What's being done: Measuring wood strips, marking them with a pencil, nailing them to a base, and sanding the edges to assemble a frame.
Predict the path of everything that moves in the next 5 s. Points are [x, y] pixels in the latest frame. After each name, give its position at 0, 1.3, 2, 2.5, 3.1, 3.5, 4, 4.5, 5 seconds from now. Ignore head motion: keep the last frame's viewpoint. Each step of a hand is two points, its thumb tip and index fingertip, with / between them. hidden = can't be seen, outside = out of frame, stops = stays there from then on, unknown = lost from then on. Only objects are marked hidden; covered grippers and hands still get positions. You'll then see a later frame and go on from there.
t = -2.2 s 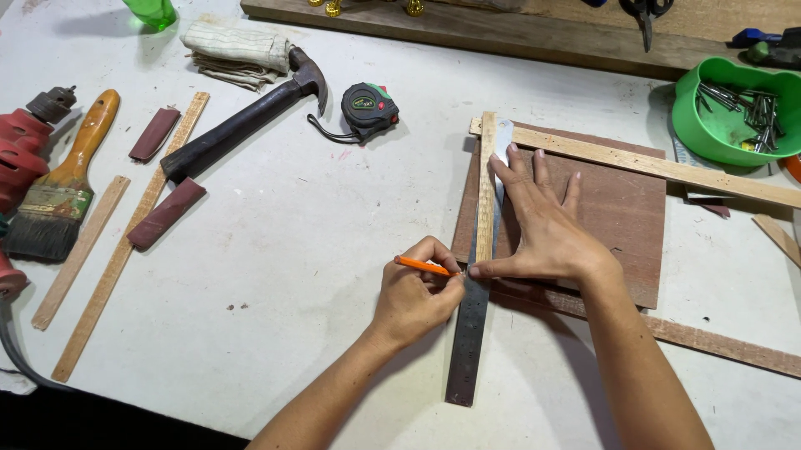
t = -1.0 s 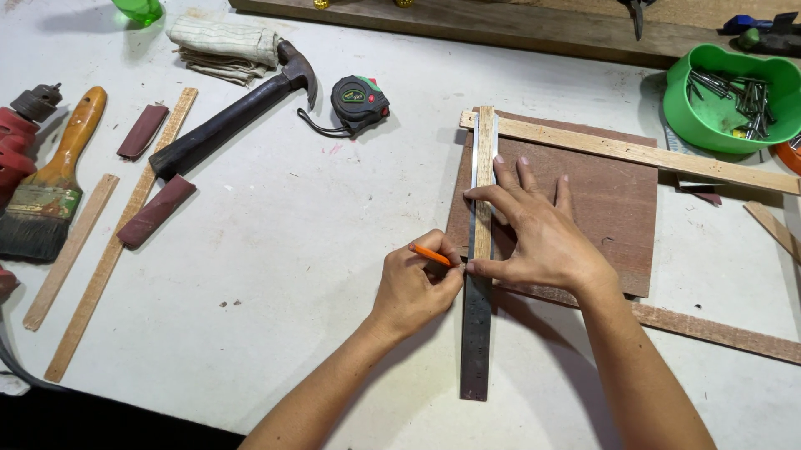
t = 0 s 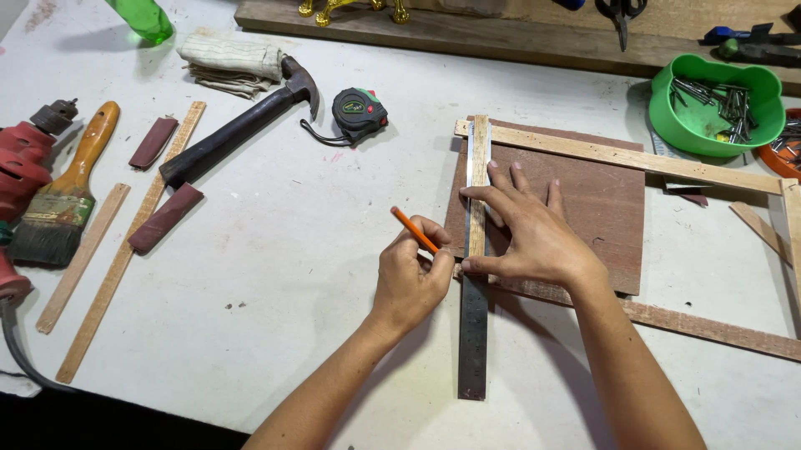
orange pencil: [414, 230] [341, 164] [346, 168] stops
steel ruler: [473, 266] [469, 258] [472, 267] [483, 278] [523, 239] [536, 121] [518, 96] [519, 103] [522, 96]
short light wood strip: [478, 188] [481, 210] stops
left hand: [442, 251]/[444, 245] [322, 180]/[326, 167] [466, 264]/[440, 234] [495, 306]/[469, 249] [523, 284]/[507, 235] [504, 139]/[516, 116] [482, 94]/[502, 83] [482, 106]/[502, 89] [476, 145]/[465, 112]
right hand: [468, 277]/[468, 192] [354, 185]/[338, 156] [470, 198]/[464, 178] [497, 227]/[491, 201] [564, 213]/[555, 188] [591, 127]/[592, 106] [557, 116]/[555, 89] [556, 120]/[552, 98] [522, 159]/[528, 116]

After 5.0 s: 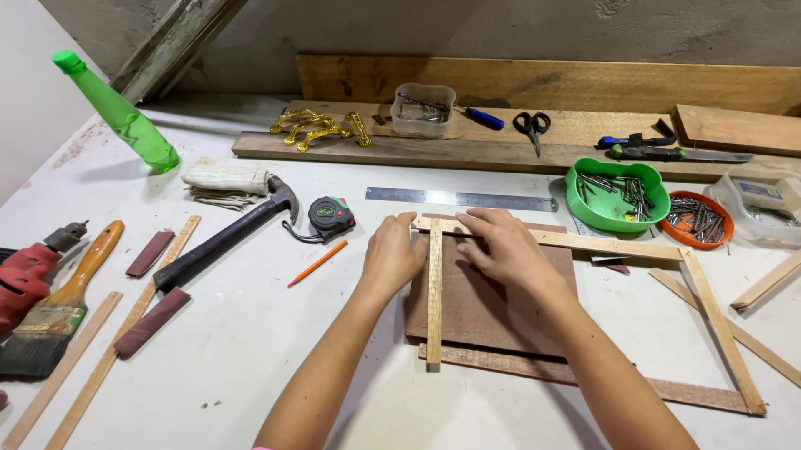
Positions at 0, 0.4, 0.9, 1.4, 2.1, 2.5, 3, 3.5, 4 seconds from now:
left hand: [422, 240]/[411, 214] [429, 273]/[414, 262] [429, 279]/[412, 261] [436, 267]/[420, 255] [431, 262]/[414, 253] [436, 251]/[417, 238] [582, 224]/[579, 217] [679, 217]/[682, 212] [674, 212]/[671, 207]
right hand: [460, 249]/[460, 215] [456, 282]/[465, 227] [460, 284]/[467, 229] [477, 246]/[472, 230] [481, 246]/[474, 230] [482, 246]/[477, 227] [588, 232]/[585, 216] [716, 224]/[705, 208] [709, 225]/[699, 213]

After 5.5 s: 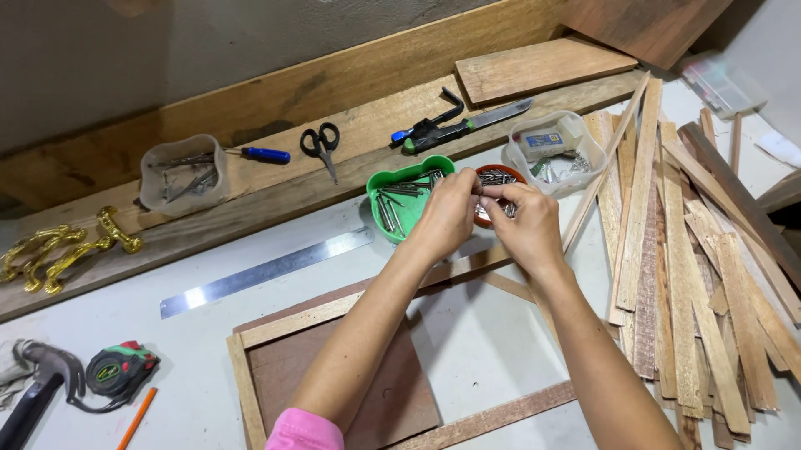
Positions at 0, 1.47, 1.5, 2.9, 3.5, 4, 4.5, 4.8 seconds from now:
claw hammer with black handle: [25, 415] [25, 415] [25, 415] [19, 437] [163, 358] [228, 346] [236, 344] [237, 345]
small metal nail: hidden outside outside outside [158, 356] [225, 349] [230, 347] [233, 341]
left hand: [472, 196]/[474, 188] outside outside outside [115, 382]/[101, 367] [207, 344]/[201, 345] [222, 341]/[213, 342] [218, 344]/[210, 347]
right hand: [486, 201]/[487, 187] [149, 449]/[159, 439] outside/[147, 444] outside [157, 351]/[164, 347] [232, 353]/[235, 349] [236, 352]/[241, 347] [238, 348]/[243, 342]

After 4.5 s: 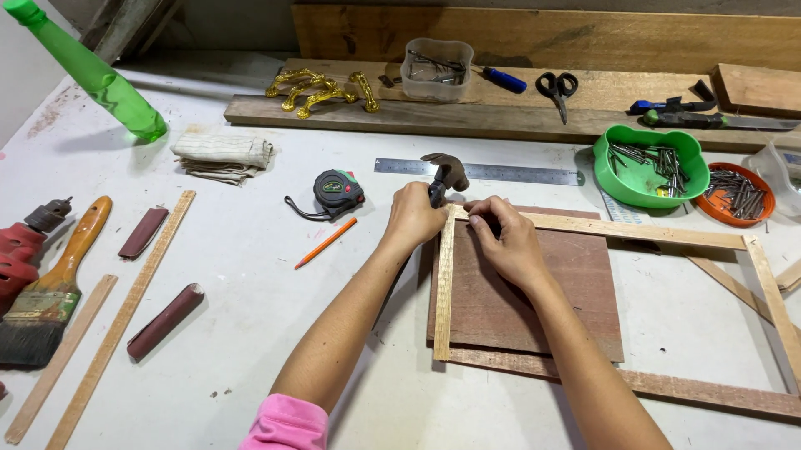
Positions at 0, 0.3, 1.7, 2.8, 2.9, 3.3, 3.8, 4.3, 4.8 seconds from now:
claw hammer with black handle: [418, 231] [417, 232] [418, 230] [407, 238] [408, 235] [413, 229] [406, 213] [399, 223] [404, 210]
small metal nail: [468, 214] [465, 212] [446, 205] [450, 210] [446, 207] stops
left hand: [449, 211]/[438, 209] [444, 213]/[433, 213] [442, 212]/[427, 209] [434, 213]/[422, 214] [434, 210]/[424, 208] [437, 210]/[422, 208] [434, 199]/[416, 192] [424, 209]/[407, 201] [434, 199]/[413, 194]
right hand: [473, 220]/[475, 218] [469, 219]/[471, 217] [449, 209]/[452, 204] [452, 212]/[456, 208] stops

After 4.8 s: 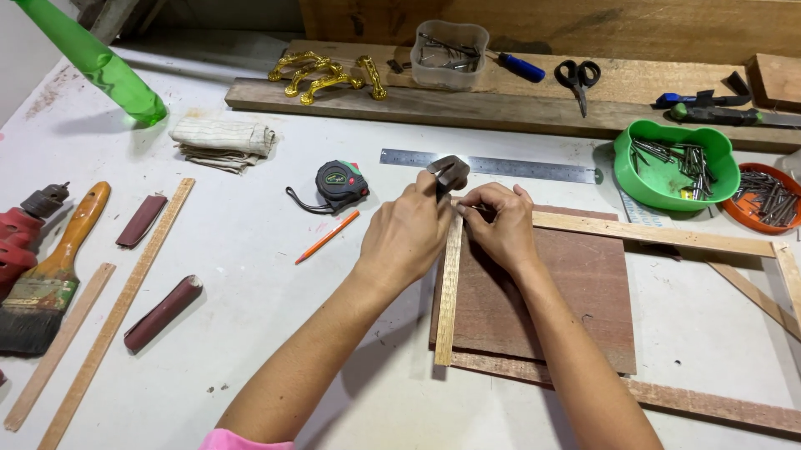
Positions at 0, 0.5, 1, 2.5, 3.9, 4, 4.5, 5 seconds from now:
claw hammer with black handle: [416, 215] [415, 219] [411, 224] [407, 245] [410, 251] [410, 254] [396, 269] [455, 246]
left hand: [448, 201]/[426, 194] [445, 201]/[426, 199] [440, 204]/[421, 202] [454, 211]/[433, 207] [438, 229]/[423, 208] [436, 237]/[423, 210] [450, 246]/[442, 219] [523, 239]/[534, 208]
right hand: [462, 209]/[464, 210] [461, 208]/[464, 208] [461, 207]/[465, 208] [469, 206]/[475, 191] [461, 210]/[462, 181] [461, 219]/[465, 177] [475, 237]/[471, 211] [554, 244]/[561, 211]

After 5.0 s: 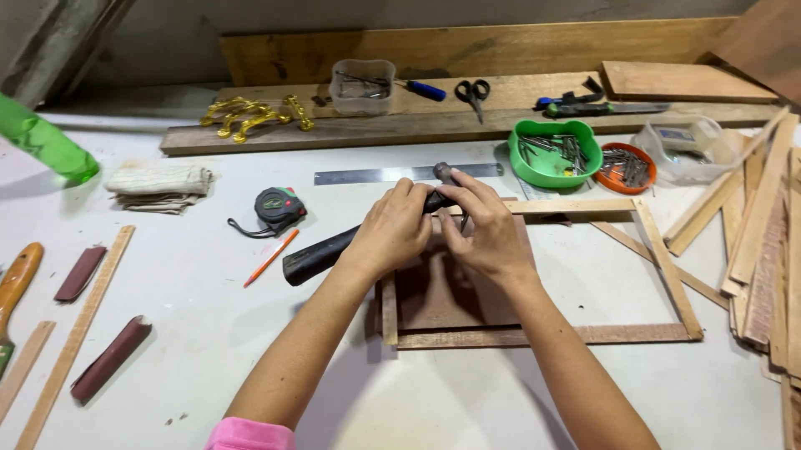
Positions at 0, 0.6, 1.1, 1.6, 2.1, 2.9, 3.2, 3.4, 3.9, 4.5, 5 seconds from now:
claw hammer with black handle: [373, 234] [428, 262] [280, 289] [139, 289] [135, 295] [152, 279] [152, 279] [152, 279] [152, 279] hidden hidden
left hand: [423, 217]/[427, 192] [483, 251]/[487, 224] [322, 262]/[319, 237] [180, 262]/[173, 237] [169, 269]/[164, 246] [352, 335]/[353, 308] [417, 366]/[417, 344] [458, 383]/[464, 360] [581, 391]/[595, 367] [786, 300]/outside outside/[788, 259]
right hand: [445, 216]/[443, 188] [510, 249]/[502, 223] [354, 252]/[328, 231] [206, 257]/[178, 231] [192, 264]/[168, 238] [394, 326]/[386, 304] [447, 373]/[439, 347] [471, 389]/[466, 354] [592, 400]/[592, 366] outside outside

